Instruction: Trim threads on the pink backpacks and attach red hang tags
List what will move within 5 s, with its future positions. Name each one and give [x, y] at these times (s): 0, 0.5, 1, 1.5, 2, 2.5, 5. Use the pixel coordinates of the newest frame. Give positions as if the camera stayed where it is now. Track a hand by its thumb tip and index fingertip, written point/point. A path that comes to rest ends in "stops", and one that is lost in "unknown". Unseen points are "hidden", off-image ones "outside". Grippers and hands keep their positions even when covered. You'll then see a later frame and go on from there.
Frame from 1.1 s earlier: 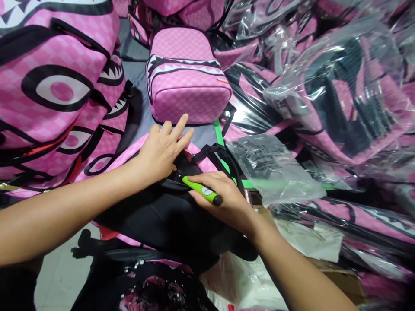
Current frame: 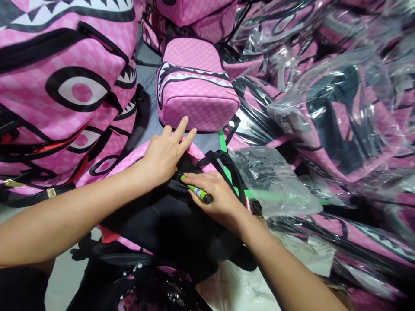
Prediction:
green thread-trimming pen: [198, 191] [191, 203] [172, 207] [170, 200] [169, 199] [157, 191] hidden
pink shark backpack with black back: [170, 212] [174, 224] [176, 239] [175, 237] [179, 232] [176, 225] [184, 218]
left hand: [176, 164]/[196, 131] [162, 178]/[195, 142] [136, 182]/[168, 149] [132, 181]/[162, 148] [134, 174]/[148, 139] [134, 167]/[151, 137] [136, 168]/[147, 136]
right hand: [192, 190]/[181, 184] [183, 204]/[175, 193] [163, 206]/[155, 196] [161, 202]/[155, 192] [160, 199]/[154, 190] [147, 190]/[142, 182] [258, 168]/[274, 181]

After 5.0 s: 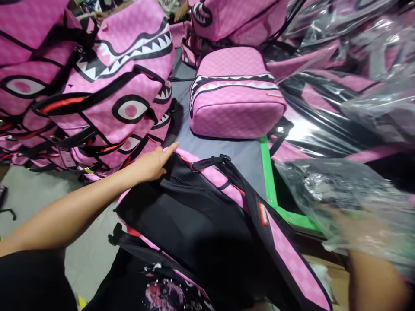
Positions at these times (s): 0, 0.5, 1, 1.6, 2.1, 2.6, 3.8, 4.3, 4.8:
green thread-trimming pen: hidden hidden outside [245, 255] [186, 195] [175, 199] hidden [291, 141] [281, 182]
pink shark backpack with black back: [207, 226] [199, 225] [188, 222] [186, 227] [185, 223] [182, 221] hidden outside [225, 61]
small black zipper pull: hidden hidden outside [203, 228] [173, 188] hidden hidden hidden hidden

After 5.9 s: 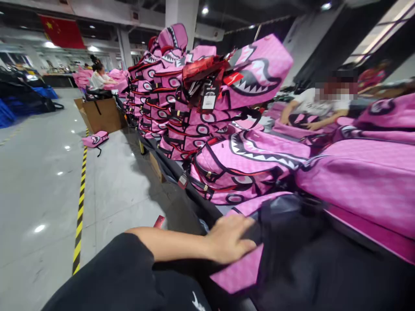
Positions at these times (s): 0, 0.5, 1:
pink shark backpack with black back: [311, 255] [339, 266] [285, 269]
left hand: [258, 252]/[254, 227] outside [335, 271]/[348, 279]

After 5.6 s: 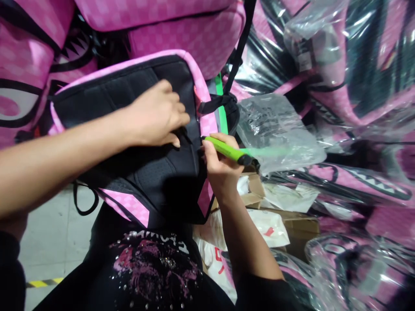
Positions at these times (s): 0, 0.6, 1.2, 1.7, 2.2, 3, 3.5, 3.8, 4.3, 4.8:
green thread-trimming pen: hidden [201, 199] [196, 194] [183, 163] [178, 160] [176, 161] stops
pink shark backpack with black back: [143, 138] [163, 219] [161, 193] [157, 189] [153, 184] [152, 184] [151, 184] [151, 184] [153, 183] [154, 187]
left hand: [184, 142]/[173, 130] [157, 184]/[145, 170] [154, 155]/[181, 94] [154, 142]/[165, 92] [154, 138]/[163, 93] [161, 141]/[164, 94] [157, 140]/[163, 94] [162, 142]/[165, 93] [151, 138]/[161, 96] [142, 142]/[158, 95]

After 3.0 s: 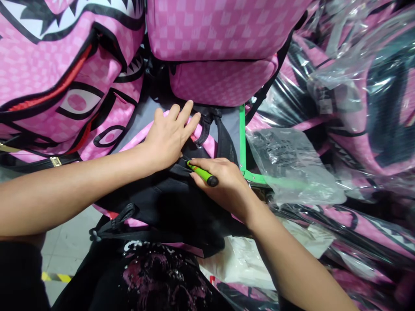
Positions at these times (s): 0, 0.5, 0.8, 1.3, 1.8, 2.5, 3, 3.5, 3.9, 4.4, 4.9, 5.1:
green thread-trimming pen: [202, 174] [202, 174] [204, 174] [203, 174] [201, 173] [193, 174] [187, 170] [165, 170] [158, 168] stops
pink shark backpack with black back: [174, 190] [173, 190] [174, 190] [175, 190] [176, 193] [180, 198] [177, 192] [178, 193] [174, 193] [172, 191] [171, 185] [172, 187]
left hand: [189, 153]/[203, 114] [186, 151]/[202, 115] [191, 154]/[204, 114] [181, 149]/[200, 116] [173, 150]/[197, 115] [153, 149]/[176, 111] [147, 147]/[165, 106] [139, 147]/[157, 110] stops
right hand: [193, 173]/[184, 165] [198, 173]/[185, 167] [197, 172]/[185, 165] [193, 171]/[187, 164] [193, 171]/[189, 166] [183, 172]/[180, 165] [176, 167]/[173, 162] [156, 170]/[151, 162] [146, 165]/[142, 157] [146, 166]/[143, 158] [150, 165]/[143, 157] [150, 164]/[143, 156]

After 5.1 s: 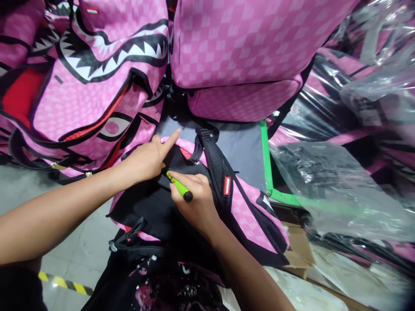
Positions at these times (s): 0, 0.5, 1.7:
green thread-trimming pen: [180, 187] [175, 182] [202, 190]
right hand: [172, 182]/[165, 173] [170, 181]/[164, 173] [196, 187]/[189, 179]

